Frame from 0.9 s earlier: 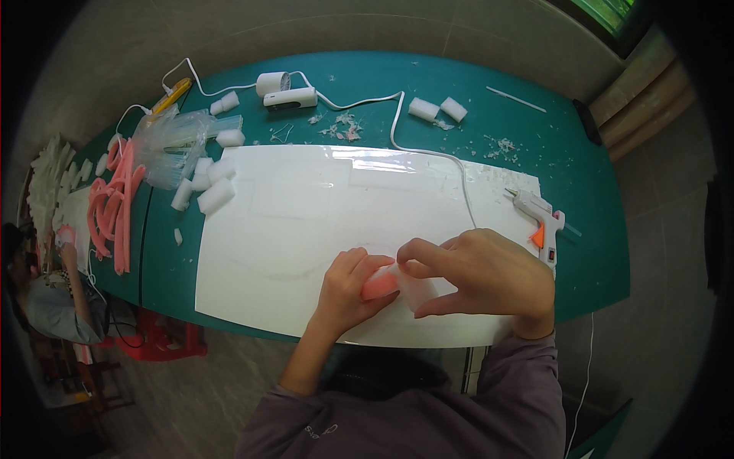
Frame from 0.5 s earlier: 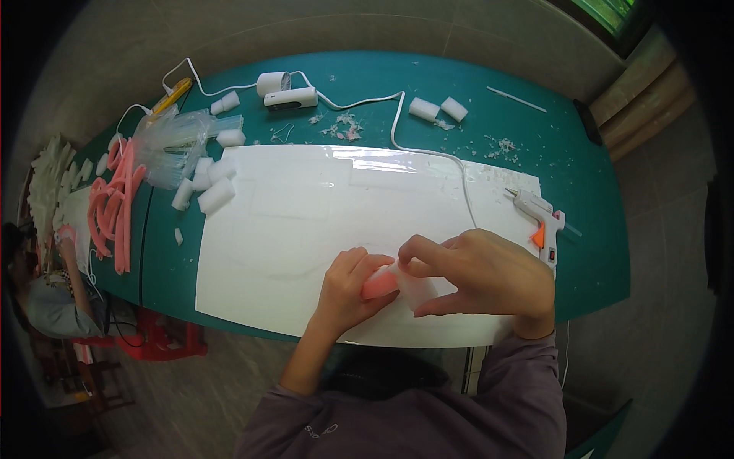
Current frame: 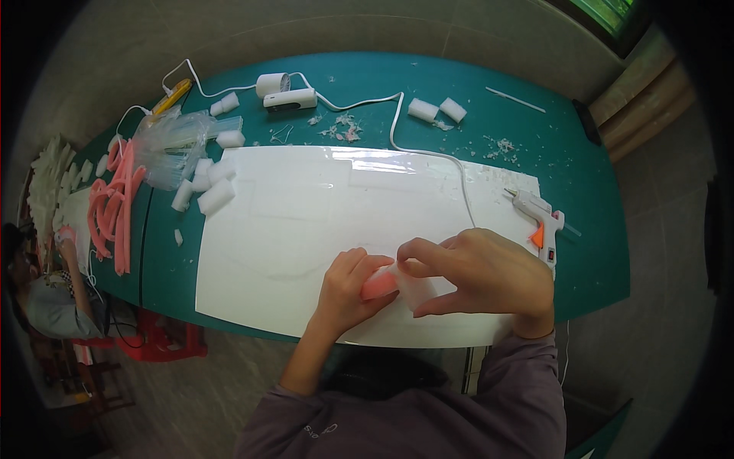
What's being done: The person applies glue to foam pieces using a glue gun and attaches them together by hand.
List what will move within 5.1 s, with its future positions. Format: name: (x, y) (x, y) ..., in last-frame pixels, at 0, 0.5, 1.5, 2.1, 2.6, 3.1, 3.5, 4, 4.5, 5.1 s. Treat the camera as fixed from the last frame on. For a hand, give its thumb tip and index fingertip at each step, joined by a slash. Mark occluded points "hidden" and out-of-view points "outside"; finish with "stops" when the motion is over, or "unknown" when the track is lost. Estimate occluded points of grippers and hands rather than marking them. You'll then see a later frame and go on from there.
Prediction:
left hand: (395, 287)/(387, 263) (394, 286)/(388, 264) (395, 284)/(386, 247) (394, 285)/(375, 256) (384, 281)/(372, 261) (381, 273)/(371, 262) (383, 279)/(373, 262) stops
right hand: (424, 311)/(416, 266) (423, 312)/(410, 270) (416, 308)/(401, 257) (417, 308)/(407, 265) (419, 300)/(420, 259) unknown

